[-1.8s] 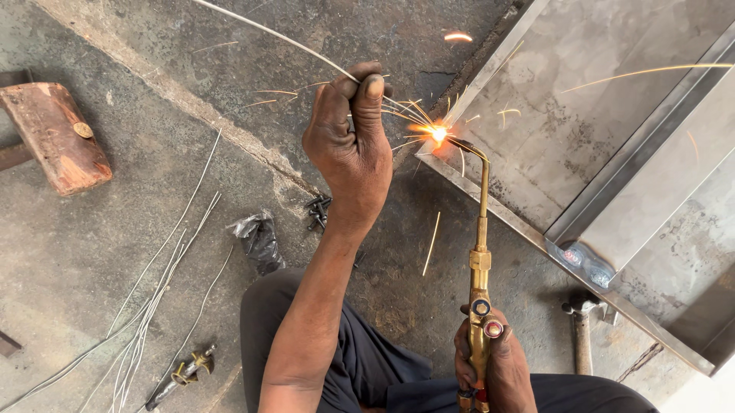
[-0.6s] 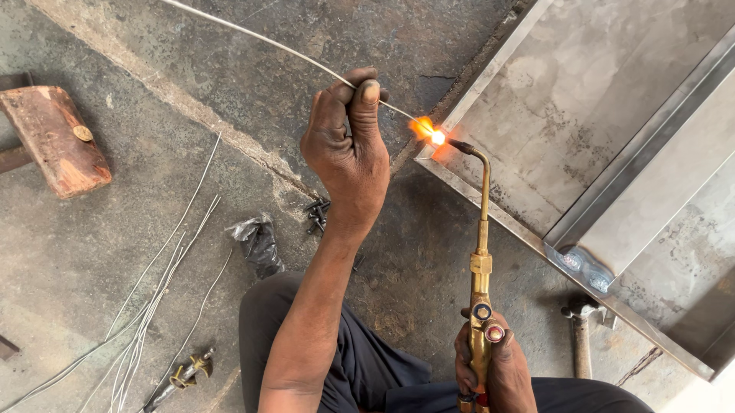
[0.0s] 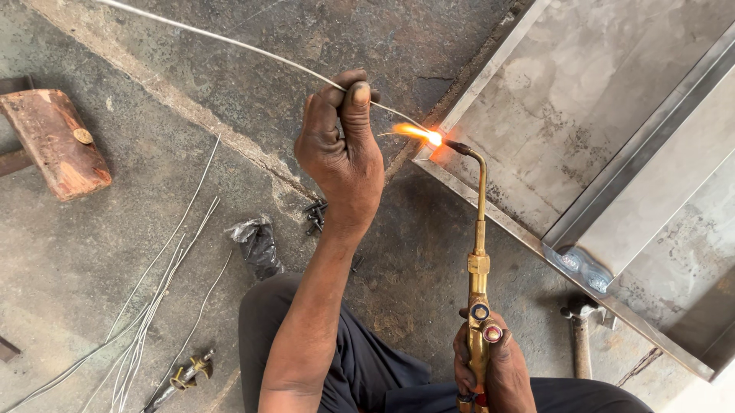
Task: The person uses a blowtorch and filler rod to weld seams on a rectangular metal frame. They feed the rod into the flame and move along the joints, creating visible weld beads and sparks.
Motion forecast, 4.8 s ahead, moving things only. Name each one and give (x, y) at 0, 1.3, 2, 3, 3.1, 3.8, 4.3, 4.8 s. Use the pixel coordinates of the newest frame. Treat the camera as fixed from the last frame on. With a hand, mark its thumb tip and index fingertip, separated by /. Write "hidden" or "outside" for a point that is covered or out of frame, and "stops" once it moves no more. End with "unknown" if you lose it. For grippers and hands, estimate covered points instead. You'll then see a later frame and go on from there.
brass gas welding torch: (478, 265) (516, 289) (516, 282) stops
thin silver filler rod: (281, 59) (293, 281) (296, 278) (295, 275) (294, 275) (287, 284) (285, 283) (284, 299)
left hand: (363, 91)/(367, 78) (348, 237)/(338, 244) (350, 236)/(342, 242) (348, 233)/(339, 239) (350, 233)/(341, 241) (351, 232)/(340, 236) (352, 228)/(345, 230) (360, 235)/(349, 237)
right hand: (511, 329)/(465, 314) (559, 326)/(517, 336) (554, 319)/(517, 331) (551, 319)/(513, 330) (551, 318)/(510, 330) (556, 325)/(525, 347) stops

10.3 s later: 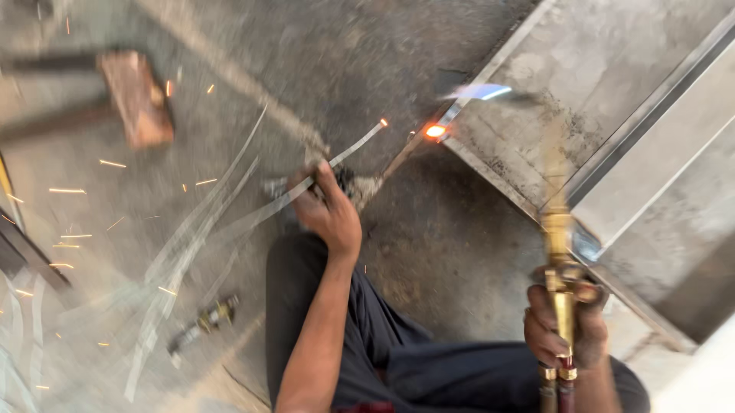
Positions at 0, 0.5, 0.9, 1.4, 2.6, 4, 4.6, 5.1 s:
brass gas welding torch: (557, 241) (581, 328) (519, 250) (551, 254) hidden hidden hidden hidden
thin silver filler rod: (287, 197) (238, 253) (286, 216) (281, 192) (286, 196) (292, 195) stops
left hand: (328, 168)/(326, 166) (298, 184)/(303, 175) (341, 154)/(338, 148) (337, 148)/(330, 145) (341, 147)/(331, 145) (342, 149)/(335, 145) stops
right hand: (603, 293)/(544, 274) (627, 402)/(561, 393) (513, 338)/(513, 308) (554, 335)/(567, 317) unknown

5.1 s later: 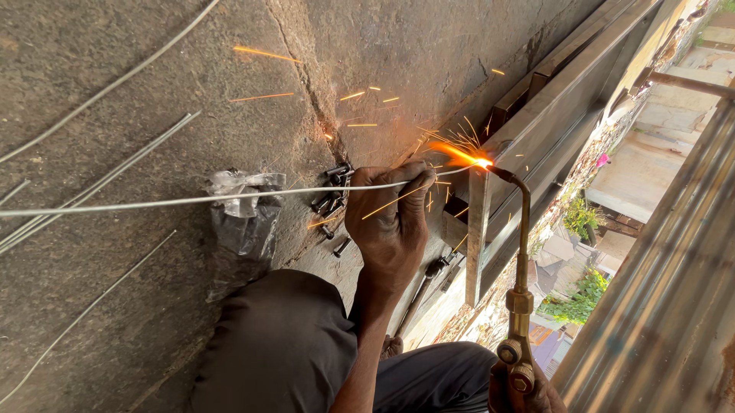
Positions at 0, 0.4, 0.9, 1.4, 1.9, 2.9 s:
thin silver filler rod: (264, 194) (262, 201) (260, 197) (267, 216) (264, 227) (261, 209)

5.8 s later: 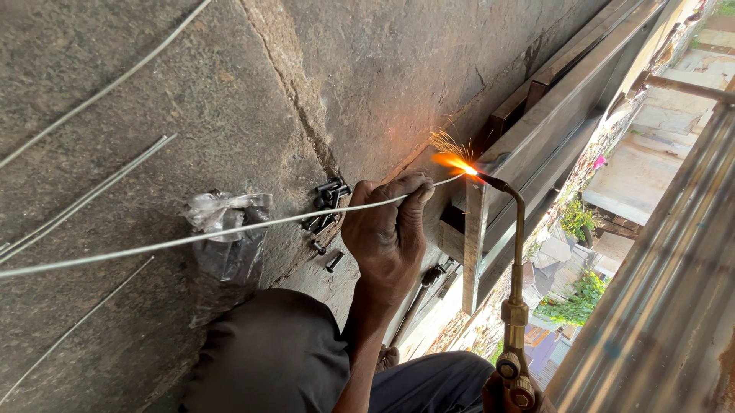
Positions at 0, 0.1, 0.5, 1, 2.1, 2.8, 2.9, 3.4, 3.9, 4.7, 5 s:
brass gas welding torch: hidden hidden hidden hidden hidden hidden hidden hidden (482, 308) (438, 300) (438, 297)
thin silver filler rod: (264, 225) (266, 224) (273, 219) (287, 276) (311, 271) (308, 264) (307, 263) (306, 261) (293, 306) (181, 401) outside
left hand: (431, 185)/(422, 177) (431, 185)/(423, 178) (430, 185)/(422, 177) (418, 215)/(416, 207) (358, 226)/(353, 214) (355, 220)/(349, 205) (355, 220)/(349, 206) (353, 217)/(347, 204) (361, 251)/(353, 235) outside outside

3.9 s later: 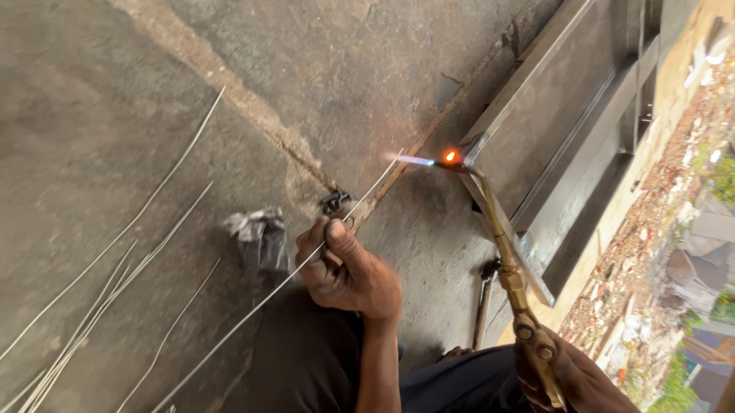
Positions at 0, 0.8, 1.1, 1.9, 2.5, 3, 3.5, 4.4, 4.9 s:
brass gas welding torch: (513, 281) (473, 282) (475, 280) (476, 276) (478, 278) (480, 290) outside outside outside
thin silver filler rod: (292, 273) (203, 297) (198, 301) (197, 287) (207, 277) (190, 274) (397, 333) (501, 363) (582, 339)
steel hammer with wooden handle: (482, 310) (482, 310) (482, 310) (482, 310) (482, 310) (482, 310) (482, 310) (486, 337) outside
left hand: (330, 230)/(330, 222) (167, 330)/(212, 314) (146, 331)/(199, 320) (153, 327)/(163, 310) (163, 331)/(169, 309) (161, 321)/(182, 307) (576, 377)/(560, 334) (499, 359)/(499, 359) (574, 361)/(559, 350)
right hand: (559, 345)/(518, 344) (480, 337)/(451, 332) (481, 340)/(454, 333) (486, 337)/(455, 329) (487, 335)/(456, 329) (490, 348)/(457, 343) outside outside outside

